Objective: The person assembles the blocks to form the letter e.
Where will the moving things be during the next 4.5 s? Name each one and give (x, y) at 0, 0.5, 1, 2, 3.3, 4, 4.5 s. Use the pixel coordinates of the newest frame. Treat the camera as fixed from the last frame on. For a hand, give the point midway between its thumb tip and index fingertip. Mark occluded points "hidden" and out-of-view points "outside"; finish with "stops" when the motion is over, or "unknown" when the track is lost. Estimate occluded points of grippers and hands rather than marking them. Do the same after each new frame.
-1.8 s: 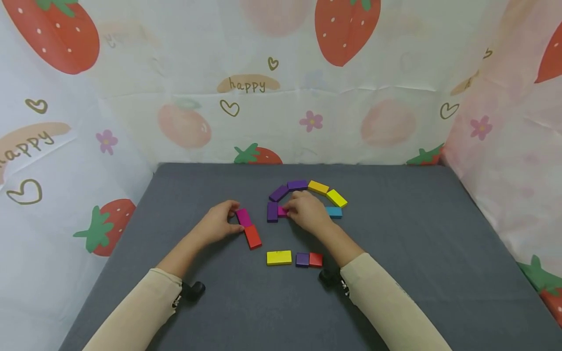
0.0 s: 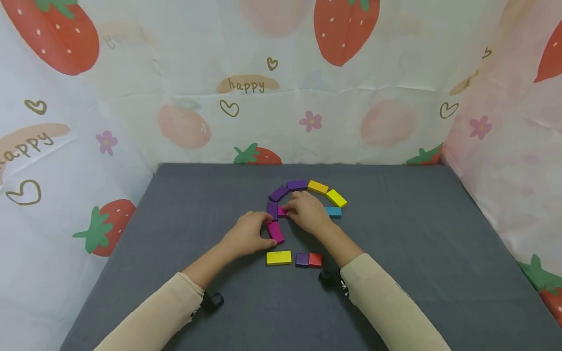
left hand: (272, 228) (274, 229) (274, 229) (273, 229) (272, 229) (257, 223) (251, 229)

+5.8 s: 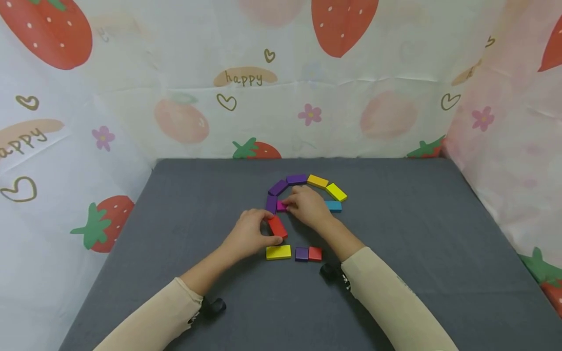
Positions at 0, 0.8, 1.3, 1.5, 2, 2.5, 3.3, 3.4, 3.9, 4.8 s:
long red block: (278, 228) (285, 231) (287, 237) (288, 240) (288, 246) (289, 246) stops
long yellow block: (278, 252) (278, 252) (278, 252) (285, 262) (281, 256) stops
left hand: (275, 224) (283, 229) (284, 236) (285, 239) (286, 244) (286, 243) (285, 241) (285, 241) (285, 241) (283, 236)

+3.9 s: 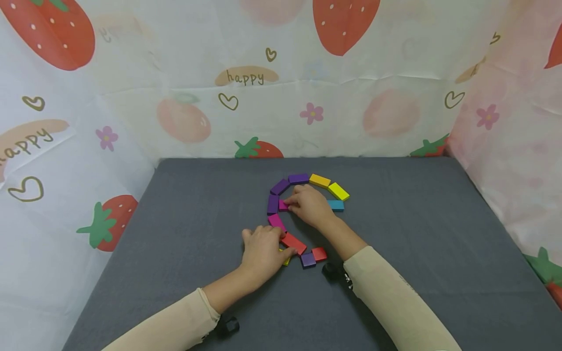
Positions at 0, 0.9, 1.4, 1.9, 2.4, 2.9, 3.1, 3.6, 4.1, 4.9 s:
right hand: (283, 203) (283, 203) (283, 203) (283, 203) (283, 202) (283, 202) (284, 202) (285, 203) (284, 216) (277, 251)

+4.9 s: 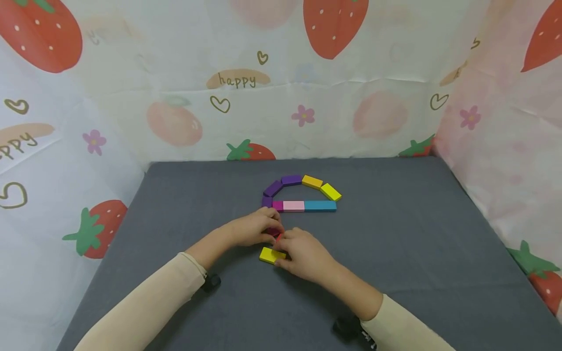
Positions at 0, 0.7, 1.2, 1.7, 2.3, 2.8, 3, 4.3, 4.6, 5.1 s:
long yellow block: (272, 256) (272, 256) (276, 257) (296, 242) (309, 233) (313, 238) (313, 243) (313, 248) stops
right hand: (271, 253) (271, 254) (275, 253) (294, 240) (306, 230) (309, 235) (309, 239) (309, 245) stops

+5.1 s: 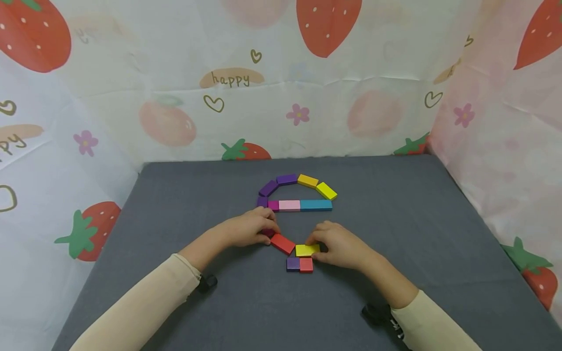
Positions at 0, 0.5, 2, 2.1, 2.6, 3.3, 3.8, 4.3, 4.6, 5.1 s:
left hand: (273, 234) (273, 234) (272, 234) (272, 234) (283, 241) (288, 246) stops
right hand: (304, 246) (303, 246) (302, 246) (302, 246) (302, 247) (302, 247) (296, 253) (288, 260) stops

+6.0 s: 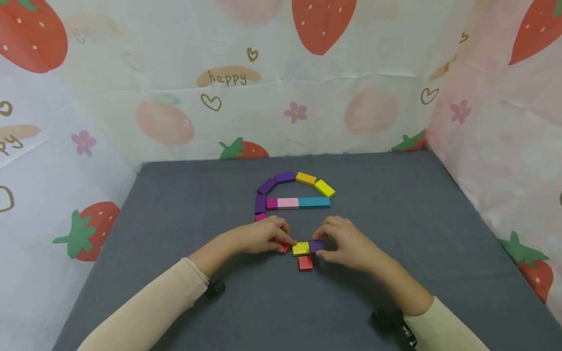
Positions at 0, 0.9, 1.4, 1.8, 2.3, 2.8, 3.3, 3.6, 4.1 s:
small red square block: (305, 263) (305, 263) (305, 263) (305, 263) (305, 263) (305, 263) (305, 263) (304, 263) (312, 254)
right hand: (309, 243) (316, 242) (315, 243) (315, 242) (305, 248) (299, 255) (299, 258) (300, 258) (306, 250)

